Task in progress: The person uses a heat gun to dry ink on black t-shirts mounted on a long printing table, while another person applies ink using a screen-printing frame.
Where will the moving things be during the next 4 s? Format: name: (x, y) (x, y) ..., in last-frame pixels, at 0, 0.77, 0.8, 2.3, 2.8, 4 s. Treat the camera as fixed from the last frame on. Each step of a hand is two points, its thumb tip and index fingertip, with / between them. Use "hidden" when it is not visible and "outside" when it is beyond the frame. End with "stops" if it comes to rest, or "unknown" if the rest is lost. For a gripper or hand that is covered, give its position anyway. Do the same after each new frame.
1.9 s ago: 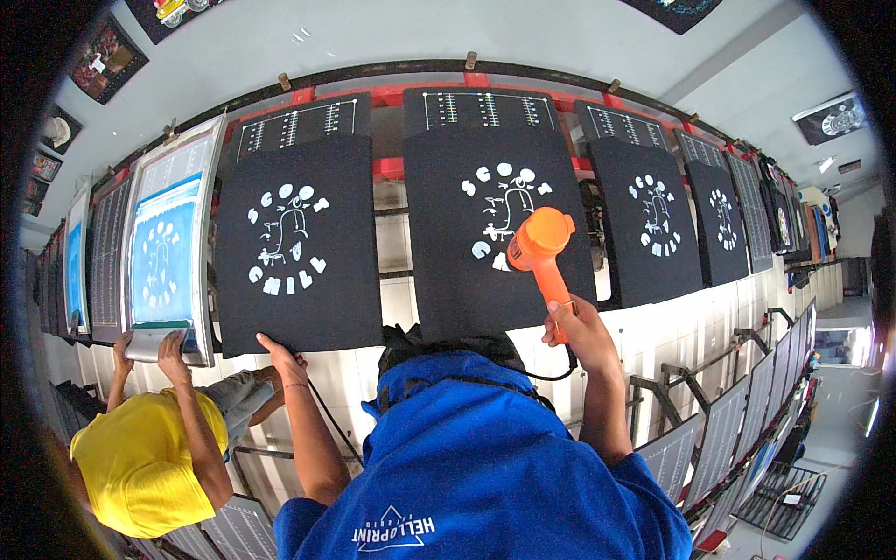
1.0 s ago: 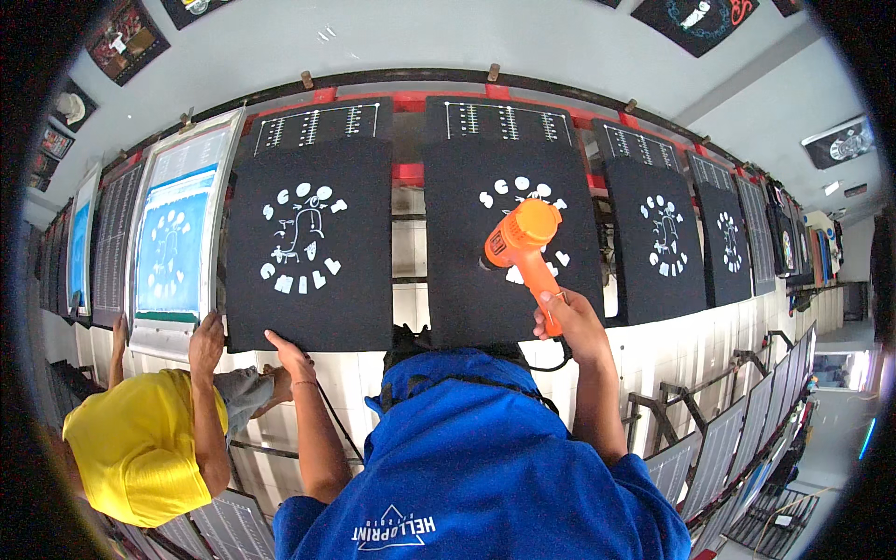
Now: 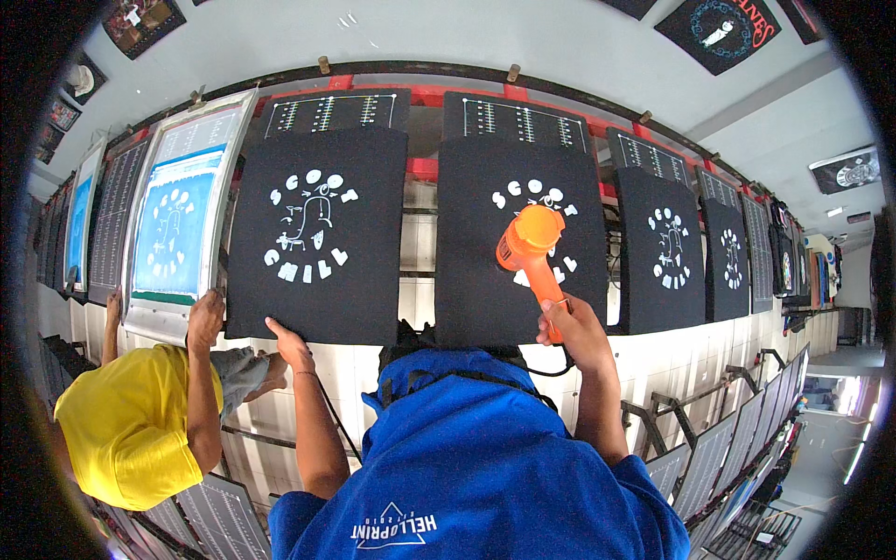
orange heat gun: (532, 252) (546, 250) (544, 252) (589, 254) (598, 175) (554, 174)
left hand: (269, 316)/(291, 322) (269, 314)/(291, 316) (269, 314)/(289, 317) (326, 374)/(342, 392) (329, 409)/(343, 422) (354, 436)/(367, 447)
right hand: (548, 300)/(542, 309) (554, 299)/(547, 305) (552, 301)/(546, 306) (579, 301)/(577, 296) (594, 207)/(582, 209) (559, 213)/(554, 225)

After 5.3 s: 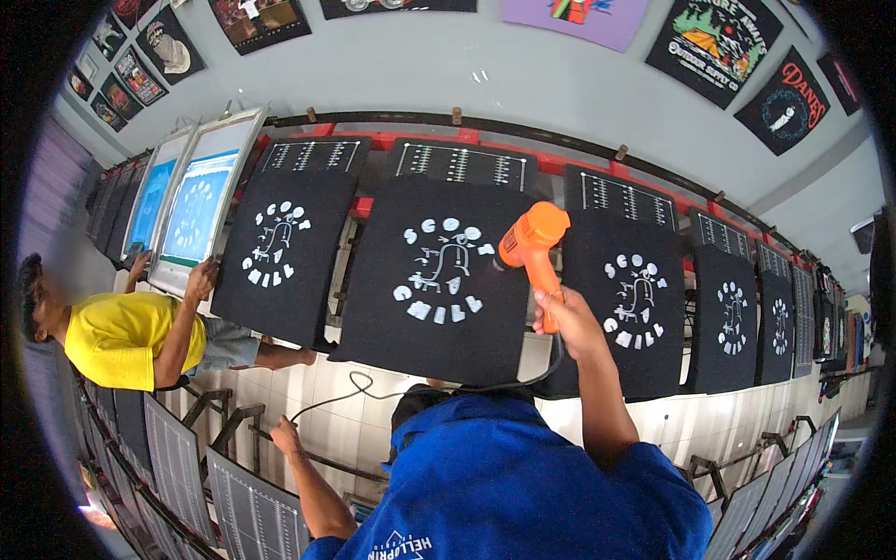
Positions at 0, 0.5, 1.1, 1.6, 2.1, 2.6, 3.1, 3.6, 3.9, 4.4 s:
orange heat gun: (535, 246) (494, 219) (492, 224) (500, 223) (498, 223) (485, 211) (480, 202) (481, 212) (467, 217) (461, 194)
left hand: (283, 416)/(292, 425) (263, 377)/(275, 393) (278, 323)/(301, 329) (282, 324)/(300, 328) (283, 323)/(305, 331) (284, 325)/(300, 334) (283, 326)/(301, 333) (281, 326)/(303, 336) (287, 328)/(310, 350) (289, 324)/(313, 346)
right hand: (541, 291)/(536, 297) (496, 256)/(501, 268) (492, 263)/(496, 276) (498, 262)/(502, 272) (497, 261)/(501, 273) (486, 250)/(489, 258) (480, 241)/(483, 251) (484, 250)/(488, 260) (478, 250)/(480, 259) (471, 225)/(475, 233)

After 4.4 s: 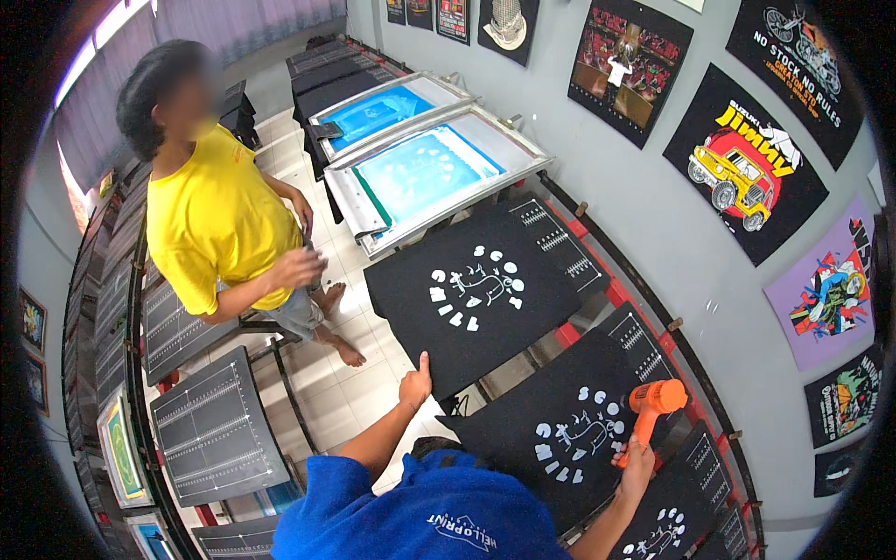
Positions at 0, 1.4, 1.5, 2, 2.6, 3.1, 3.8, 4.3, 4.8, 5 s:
orange heat gun: (650, 409) (646, 438) (644, 438) (638, 426) (637, 412) (635, 397) (633, 401) (621, 385) (618, 392) (623, 407)
left hand: (424, 354)/(420, 381) (418, 349)/(427, 366) (415, 348)/(422, 366) (416, 348)/(425, 364) (416, 349)/(423, 373) (414, 350)/(421, 373) (412, 348)/(413, 377) (406, 336)/(404, 360) stops
right hand: (638, 437)/(631, 440) (626, 468)/(617, 470) (626, 469)/(617, 471) (618, 457)/(610, 460) (617, 444)/(610, 446) (617, 429)/(611, 432) (619, 433)/(611, 438) (608, 420)/(601, 425) (607, 428)/(600, 433) (612, 443)/(606, 445)

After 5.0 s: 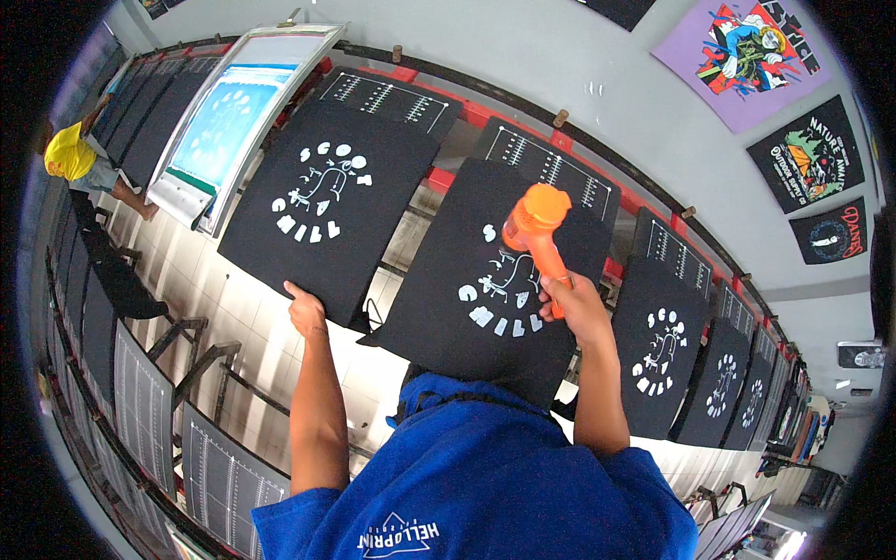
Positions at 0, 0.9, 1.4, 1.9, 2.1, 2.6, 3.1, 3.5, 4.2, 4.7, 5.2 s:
orange heat gun: (536, 230) (576, 255) (571, 273) (572, 283) (560, 263) (539, 249) (532, 259) (555, 261) (553, 282) (532, 285) (518, 277)
left hand: (287, 281)/(305, 306) (287, 278)/(303, 303) (286, 278)/(302, 303) (286, 279)/(303, 301) (288, 279)/(305, 300) (290, 280)/(312, 290) (289, 280)/(311, 290) (289, 282)/(309, 291) (291, 282)/(313, 286) (296, 288)/(317, 284) (300, 286)/(321, 307)
right hand: (545, 277)/(541, 280) (572, 298)/(568, 304) (573, 319)/(569, 322) (568, 333)/(561, 333) (556, 309)/(547, 309) (531, 293)/(525, 302) (522, 306)/(516, 312) (539, 304)/(533, 310) (542, 329)/(536, 331) (530, 337)/(523, 338) (523, 329)/(517, 330)

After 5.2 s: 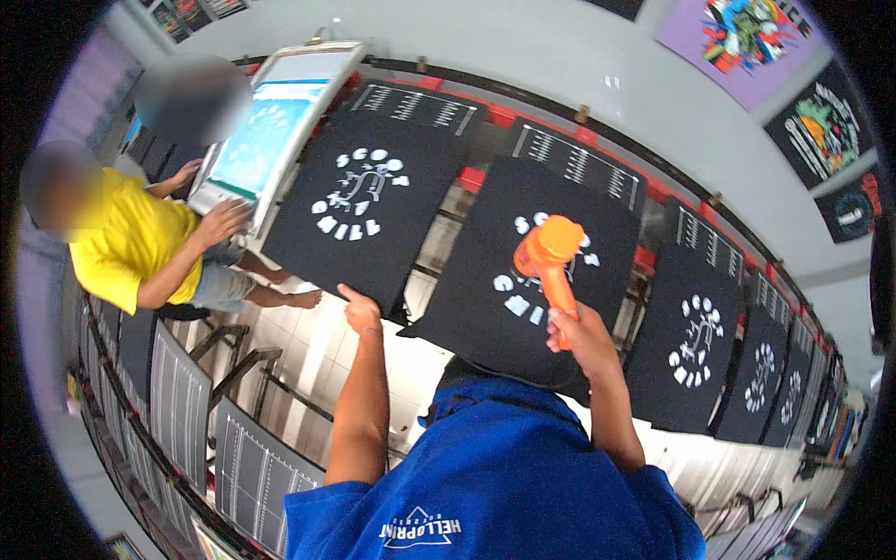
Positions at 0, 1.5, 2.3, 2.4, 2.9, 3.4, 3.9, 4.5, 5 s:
orange heat gun: (549, 260) (586, 278) (585, 282) (586, 281) (592, 276) (603, 276) (596, 281) (596, 287) (560, 272)
right hand: (556, 310)/(550, 313) (597, 321)/(589, 318) (596, 325)/(597, 344) (595, 328)/(598, 341) (595, 324)/(592, 320) (605, 324)/(598, 324) (595, 332)/(592, 335) (597, 335)/(592, 340) (563, 319)/(559, 325)

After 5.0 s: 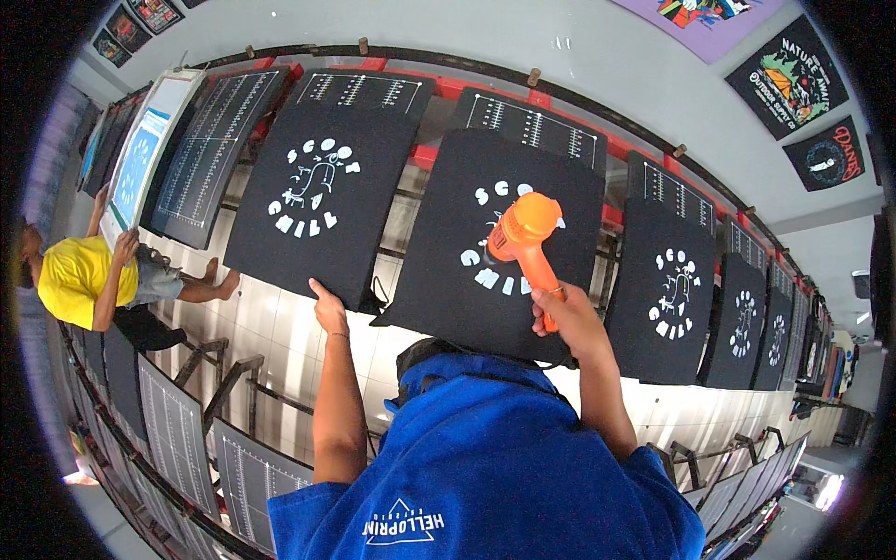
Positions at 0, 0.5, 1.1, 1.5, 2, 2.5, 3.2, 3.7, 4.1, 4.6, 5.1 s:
orange heat gun: (526, 241) (490, 240) (491, 238) (504, 260) (513, 265) (526, 275) (538, 283) (557, 276) (561, 284) (583, 273) (581, 270)
left hand: (311, 280)/(332, 296) (314, 278)/(335, 298) (316, 278)/(338, 300) (314, 278)/(335, 301) (313, 280)/(336, 298) (314, 277)/(332, 294) (311, 278)/(333, 293) (311, 277)/(331, 292) (310, 277)/(331, 274) (306, 278)/(326, 288) (307, 278)/(326, 294)
right hand: (536, 290)/(532, 295) (500, 294)/(502, 299) (496, 293)/(500, 299) (518, 311)/(519, 314) (521, 321)/(522, 320) (526, 328)/(528, 332) (542, 338)/(542, 337) (558, 328)/(557, 329) (567, 336)/(565, 337) (580, 324)/(578, 324) (580, 320)/(576, 324)

